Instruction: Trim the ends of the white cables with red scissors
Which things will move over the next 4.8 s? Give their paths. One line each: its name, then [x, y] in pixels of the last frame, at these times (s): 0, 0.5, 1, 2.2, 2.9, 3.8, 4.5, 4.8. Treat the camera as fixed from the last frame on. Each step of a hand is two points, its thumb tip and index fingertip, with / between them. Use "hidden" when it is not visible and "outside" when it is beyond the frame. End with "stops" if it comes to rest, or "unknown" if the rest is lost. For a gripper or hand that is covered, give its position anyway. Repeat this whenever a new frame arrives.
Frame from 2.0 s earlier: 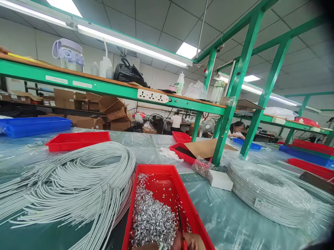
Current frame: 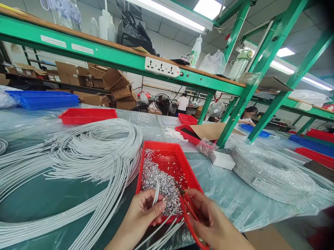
red scissors: [188, 212] [181, 223] [181, 222] [182, 224] [175, 230] [188, 221] [184, 217] [187, 193]
bunch of white cables: [158, 217] [156, 222] [155, 224] [152, 229] [149, 230] [149, 230] [153, 235] [151, 231]
left hand: [167, 199]/[163, 203] [167, 200]/[161, 205] [168, 204]/[161, 207] [162, 204]/[163, 213] [161, 206]/[162, 214] [161, 211]/[162, 218] [166, 217]/[166, 234] [165, 208]/[163, 213]
right hand: [185, 216]/[179, 194] [186, 236]/[176, 212] [188, 235]/[178, 209] [182, 239]/[175, 208] outside/[171, 211] [176, 225]/[173, 205] [161, 214]/[166, 216] [174, 191]/[173, 184]

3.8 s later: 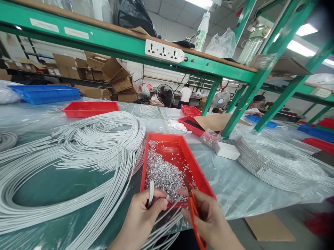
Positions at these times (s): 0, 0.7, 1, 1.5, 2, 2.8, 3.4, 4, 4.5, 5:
red scissors: [193, 208] [189, 204] [192, 182] [183, 194] [186, 199] [188, 198] [197, 230] [192, 226] [211, 208] [194, 231]
bunch of white cables: [156, 215] [159, 220] [157, 216] [161, 216] [167, 217] [166, 220] [160, 225] stops
left hand: [166, 198]/[167, 205] [171, 204]/[172, 219] [170, 196]/[168, 201] [170, 198]/[171, 204] [167, 199]/[175, 209] [166, 203]/[169, 210] [158, 202]/[166, 217] [161, 201]/[166, 215] [158, 200]/[163, 213] [159, 203]/[164, 216]
right hand: [181, 212]/[178, 193] [167, 202]/[172, 203] [178, 180]/[177, 174] [172, 191]/[178, 205] [175, 209]/[181, 211] [176, 209]/[179, 215] outside/[188, 223] [198, 235]/[181, 213] [204, 212]/[196, 185] outside/[183, 221]

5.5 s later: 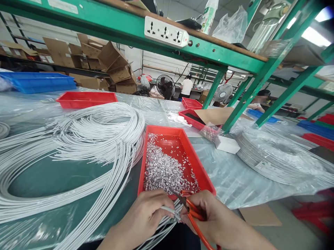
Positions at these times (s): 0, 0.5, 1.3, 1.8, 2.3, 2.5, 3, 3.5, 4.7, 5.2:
red scissors: [192, 214] [193, 200] [190, 205] [192, 203] [189, 166] [192, 178] [207, 180] hidden [190, 192] [191, 200]
bunch of white cables: [167, 219] [167, 216] [160, 216] [162, 214] [161, 202] [162, 190] [170, 200] [151, 202] [160, 199] [162, 205]
left hand: [162, 202]/[175, 217] [167, 196]/[172, 210] [170, 196]/[168, 208] [174, 194]/[169, 208] [168, 182]/[171, 190] [165, 172]/[172, 178] [176, 190]/[175, 193] [165, 181]/[159, 189] [165, 182]/[168, 187] [172, 192]/[168, 200]
right hand: [187, 223]/[200, 226] [180, 214]/[188, 216] [167, 207]/[173, 202] [170, 203]/[180, 206] [184, 170]/[185, 160] [192, 187]/[184, 164] [204, 185]/[199, 166] unknown

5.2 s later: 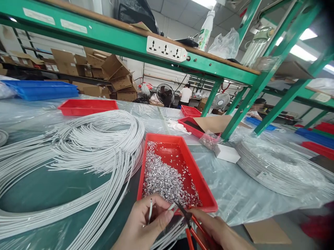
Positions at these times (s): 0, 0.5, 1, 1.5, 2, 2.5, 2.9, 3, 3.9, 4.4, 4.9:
red scissors: [191, 216] [192, 228] [194, 229] [199, 234] [191, 205] [195, 209] [193, 204] [193, 203] [194, 207] [194, 201] [190, 200]
bunch of white cables: [162, 222] [163, 226] [165, 225] [164, 227] [170, 231] [171, 231] [171, 229] [170, 228] [169, 227] [167, 226] [164, 221]
left hand: [172, 207]/[168, 216] [176, 209]/[169, 219] [178, 210]/[170, 218] [172, 209]/[167, 223] [178, 215]/[176, 230] [180, 218]/[180, 231] [178, 214]/[170, 226] [177, 212]/[168, 221] [175, 207]/[166, 217] [174, 207]/[175, 227] [170, 197]/[171, 213]

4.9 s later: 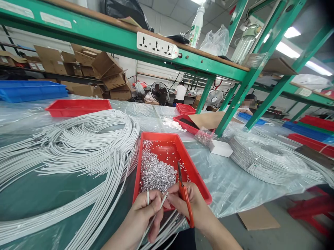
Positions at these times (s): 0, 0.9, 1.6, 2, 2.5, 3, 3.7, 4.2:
red scissors: [184, 194] [186, 202] [185, 179] [194, 201] [182, 233] [184, 235] [187, 210] [185, 205]
bunch of white cables: [159, 217] [159, 215] [166, 219] [165, 225] [162, 232] [162, 234] [165, 232] [164, 228]
left hand: [165, 193]/[167, 208] [164, 199]/[163, 213] [173, 207]/[177, 212] [169, 206]/[168, 208] [168, 210]/[162, 220] [165, 215]/[160, 220] [168, 217]/[168, 230] [166, 214]/[164, 224]
right hand: [164, 203]/[165, 205] [164, 205]/[166, 209] [178, 177]/[177, 177] [191, 209]/[185, 179] outside/[175, 218] outside/[174, 214] [171, 209]/[176, 226] [172, 204]/[178, 220]

